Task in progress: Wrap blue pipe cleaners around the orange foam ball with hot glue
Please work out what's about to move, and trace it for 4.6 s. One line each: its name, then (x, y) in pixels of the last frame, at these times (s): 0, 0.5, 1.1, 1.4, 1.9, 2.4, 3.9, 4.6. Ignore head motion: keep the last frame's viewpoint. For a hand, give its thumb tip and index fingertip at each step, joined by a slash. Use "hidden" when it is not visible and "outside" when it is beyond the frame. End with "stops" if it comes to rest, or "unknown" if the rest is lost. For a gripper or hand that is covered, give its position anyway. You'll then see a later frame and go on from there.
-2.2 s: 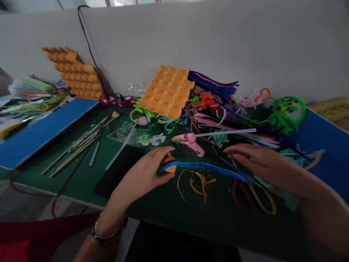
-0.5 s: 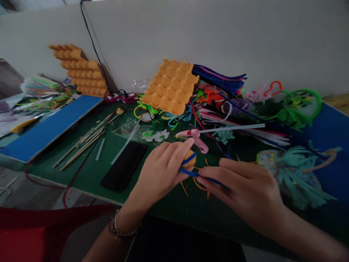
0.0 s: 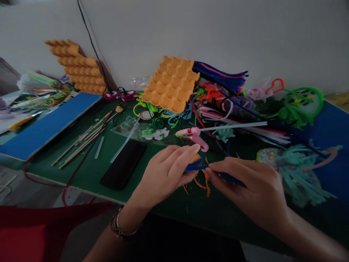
orange foam ball: (195, 162) (195, 168) (193, 172) (193, 168) (190, 160) (190, 160) (200, 165) (203, 172)
blue pipe cleaner: (200, 167) (201, 169) (200, 165) (202, 161) (199, 156) (198, 155) (209, 160) (208, 166)
left hand: (195, 168)/(202, 148) (197, 177)/(200, 150) (195, 185)/(184, 140) (195, 177)/(185, 138) (193, 167)/(182, 139) (193, 166)/(181, 140) (208, 171)/(205, 156) (209, 183)/(210, 160)
right hand: (211, 167)/(216, 182) (213, 167)/(214, 179) (220, 172)/(211, 177) (217, 170)/(214, 177) (210, 172)/(206, 175) (208, 172)/(203, 173) (223, 169)/(216, 169) (217, 167)/(212, 170)

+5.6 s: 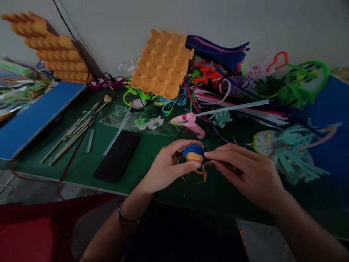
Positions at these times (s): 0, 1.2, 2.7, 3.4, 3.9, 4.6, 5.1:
orange foam ball: (194, 154) (195, 155) (196, 158) (195, 158) (186, 156) (185, 157) (191, 160)
blue pipe cleaner: (198, 149) (200, 148) (200, 162) (199, 161) (203, 153) (200, 154) (199, 152)
left hand: (203, 165)/(203, 147) (204, 161)/(202, 142) (205, 171)/(205, 141) (202, 164)/(206, 140) (192, 161)/(186, 140) (191, 161)/(183, 136) (200, 169)/(193, 150)
right hand: (215, 160)/(204, 158) (212, 157)/(204, 158) (205, 161)/(203, 162) (205, 161)/(204, 164) (225, 142)/(218, 144) (219, 155)/(216, 142) (210, 160)/(201, 155)

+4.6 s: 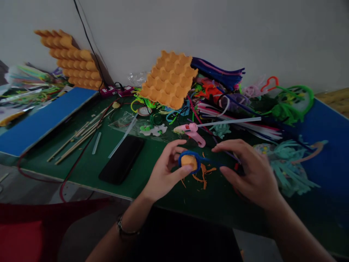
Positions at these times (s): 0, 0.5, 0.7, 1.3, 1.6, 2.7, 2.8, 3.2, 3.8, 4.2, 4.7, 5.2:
orange foam ball: (189, 162) (195, 165) (195, 165) (192, 165) (193, 165) (190, 169) (188, 166) (139, 159) (135, 137) (162, 142) (176, 149) (182, 152)
blue pipe cleaner: (202, 160) (201, 158) (202, 158) (198, 158) (198, 158) (205, 164) (201, 162) (183, 175) (116, 123) (164, 114) (175, 126) (186, 124)
pink hot glue gun: (190, 131) (190, 131) (190, 131) (190, 131) (190, 131) (190, 131) (190, 131) (190, 131) (191, 130) (196, 124) (231, 133) (229, 135)
left hand: (194, 166)/(187, 143) (202, 173)/(196, 156) (203, 174)/(196, 157) (199, 174)/(189, 154) (200, 173)/(188, 153) (197, 171)/(192, 152) (194, 169)/(193, 154) (130, 160)/(145, 149) (127, 132)/(135, 131) (164, 142)/(158, 136) (180, 150)/(172, 142) (186, 155)/(179, 143)
right hand: (219, 162)/(217, 150) (211, 165)/(203, 161) (211, 165)/(205, 160) (210, 171)/(200, 171) (209, 169)/(202, 169) (218, 157)/(214, 153) (225, 153)/(219, 148) (233, 133)/(228, 138) (195, 145)/(195, 139) (198, 131)/(198, 129) (215, 147)/(234, 148) (219, 146)/(235, 152)

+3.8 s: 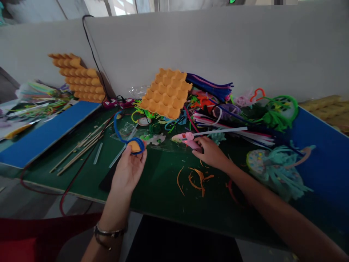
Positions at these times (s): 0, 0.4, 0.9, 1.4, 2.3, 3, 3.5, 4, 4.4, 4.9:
orange foam ball: (135, 147) (160, 151) (173, 157) (178, 159) (180, 157) (181, 155) (179, 155) stops
blue pipe cleaner: (118, 134) (161, 125) (171, 136) (181, 134) (183, 131) (185, 125) (182, 126) (178, 125) (169, 128) (162, 131)
pink hot glue gun: (188, 139) (192, 133) (219, 142) (217, 143) (223, 143) (232, 141) (233, 140) (233, 141) (237, 142) (237, 144)
left hand: (128, 142)/(135, 141) (162, 150)/(156, 145) (177, 158)/(169, 150) (182, 162)/(175, 151) (184, 160)/(177, 149) (184, 158)/(178, 147) (184, 157)/(176, 146) (183, 158)/(175, 147) (184, 157)/(175, 147) (183, 153)/(175, 147)
right hand: (192, 152)/(192, 147) (194, 139)/(194, 137) (209, 154)/(227, 155) (213, 153)/(226, 158) (219, 153)/(234, 161) (225, 152)/(239, 160) (226, 150)/(240, 160) (229, 152)/(242, 163) (231, 153)/(243, 165) (232, 154)/(245, 167)

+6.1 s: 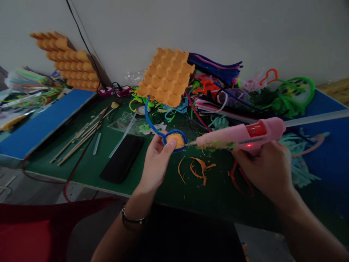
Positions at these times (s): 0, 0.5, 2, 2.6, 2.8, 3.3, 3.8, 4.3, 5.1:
orange foam ball: (176, 140) (177, 139) (181, 138) (180, 137) (179, 137) (180, 136) (180, 136) (180, 137) (168, 155)
blue pipe cleaner: (153, 129) (152, 132) (156, 141) (154, 141) (153, 141) (153, 142) (153, 142) (155, 143) (131, 136)
pink hot glue gun: (247, 135) (248, 137) (257, 136) (251, 138) (249, 138) (244, 143) (240, 146) (252, 149) (197, 126)
left hand: (176, 137)/(170, 135) (176, 135)/(173, 135) (175, 133)/(177, 133) (175, 133)/(177, 131) (175, 133)/(177, 130) (177, 133)/(178, 131) (177, 133)/(176, 133) (174, 133)/(180, 131) (173, 159)/(164, 139)
right hand: (237, 145)/(255, 162) (236, 147)/(254, 164) (239, 142)/(245, 154) (239, 146)/(249, 162) (239, 146)/(242, 158) (236, 147)/(232, 144) (232, 148)/(230, 147) (234, 146)/(238, 148) (195, 132)/(194, 127)

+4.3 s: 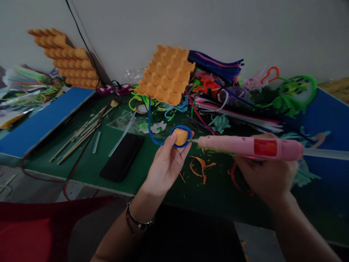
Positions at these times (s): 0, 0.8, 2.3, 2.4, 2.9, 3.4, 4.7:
orange foam ball: (181, 136) (168, 153) (166, 159) (166, 161) (140, 157) (143, 174) (194, 161)
blue pipe cleaner: (155, 141) (131, 135) (194, 145) (197, 145) (172, 124) (189, 186) (202, 157)
pink hot glue gun: (254, 148) (198, 125) (195, 128) stops
left hand: (174, 132)/(181, 130) (174, 158)/(164, 137) (170, 165)/(167, 149) (168, 168)/(167, 152) (144, 163)/(142, 145) (145, 181)/(155, 162) (201, 168)/(202, 151)
right hand: (235, 145)/(239, 147) (195, 131)/(194, 125) (195, 136)/(191, 127) (197, 138)/(195, 129) (227, 160)/(220, 154) outside/(324, 239) (216, 165)/(209, 166)

